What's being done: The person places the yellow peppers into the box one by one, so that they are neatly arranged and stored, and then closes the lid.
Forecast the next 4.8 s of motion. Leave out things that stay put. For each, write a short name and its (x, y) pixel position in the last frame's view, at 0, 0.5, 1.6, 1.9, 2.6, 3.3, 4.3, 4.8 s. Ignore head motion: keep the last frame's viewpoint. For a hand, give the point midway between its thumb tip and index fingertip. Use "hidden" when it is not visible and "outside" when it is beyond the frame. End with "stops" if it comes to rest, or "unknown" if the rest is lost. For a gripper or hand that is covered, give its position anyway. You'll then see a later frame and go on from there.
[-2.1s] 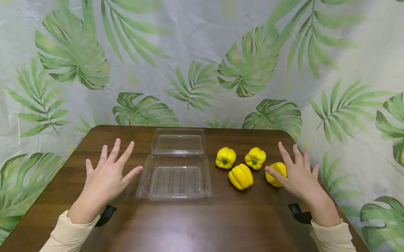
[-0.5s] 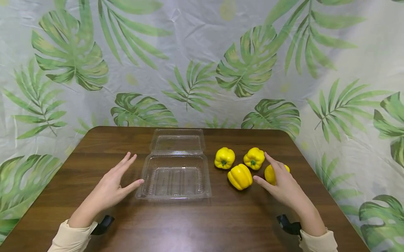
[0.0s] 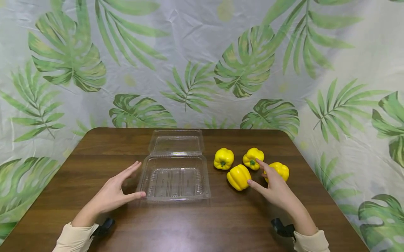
right hand: (253, 169) (250, 171) (250, 173) (248, 173) (245, 174) (245, 174) (245, 172) (243, 167)

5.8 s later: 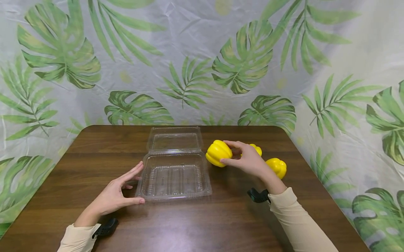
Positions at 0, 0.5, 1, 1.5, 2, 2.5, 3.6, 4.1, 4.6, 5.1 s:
yellow bell pepper: (219, 153) (207, 150) (197, 152) (188, 153) (176, 155) (167, 160) (160, 167) stops
right hand: (224, 151) (212, 147) (202, 148) (192, 150) (180, 151) (171, 156) (163, 163) stops

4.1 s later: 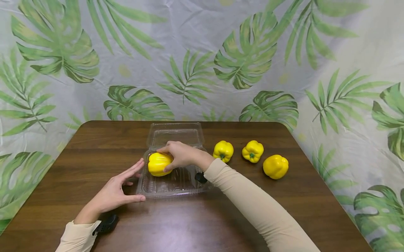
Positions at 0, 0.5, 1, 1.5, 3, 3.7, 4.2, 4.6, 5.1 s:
right hand: (164, 160) (164, 161) (166, 161) (173, 155) (211, 142) (220, 144) (220, 146) stops

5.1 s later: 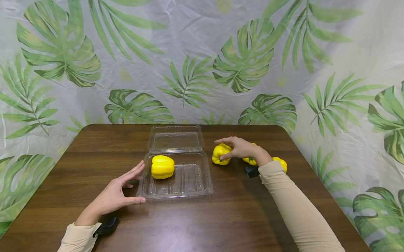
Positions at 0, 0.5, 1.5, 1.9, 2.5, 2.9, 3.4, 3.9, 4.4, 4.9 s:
yellow bell pepper: (222, 155) (220, 156) (220, 157) (219, 157) (220, 156) (222, 152) (221, 148) (216, 145) (210, 145) (204, 147)
right hand: (220, 150) (221, 152) (223, 155) (222, 155) (222, 153) (224, 149) (224, 146) (219, 143) (212, 143) (206, 146)

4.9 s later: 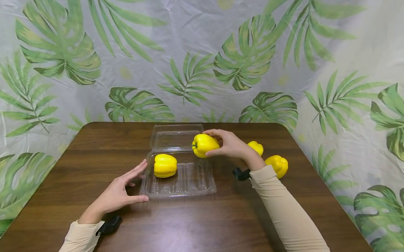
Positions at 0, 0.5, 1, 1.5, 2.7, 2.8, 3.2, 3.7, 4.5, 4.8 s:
yellow bell pepper: (205, 146) (200, 148) (196, 151) (193, 156) (189, 163) stops
right hand: (206, 144) (201, 147) (197, 149) (193, 154) (188, 161) stops

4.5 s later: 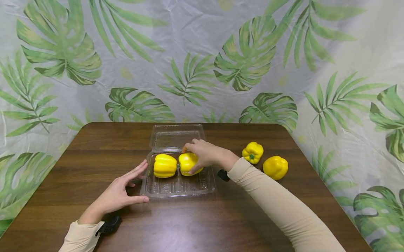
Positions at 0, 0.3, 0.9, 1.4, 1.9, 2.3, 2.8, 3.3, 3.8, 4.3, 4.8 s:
right hand: (189, 163) (189, 163) (188, 163) (190, 163) (195, 155) (210, 142) (230, 136) (247, 136) (254, 141) (252, 144) (252, 147)

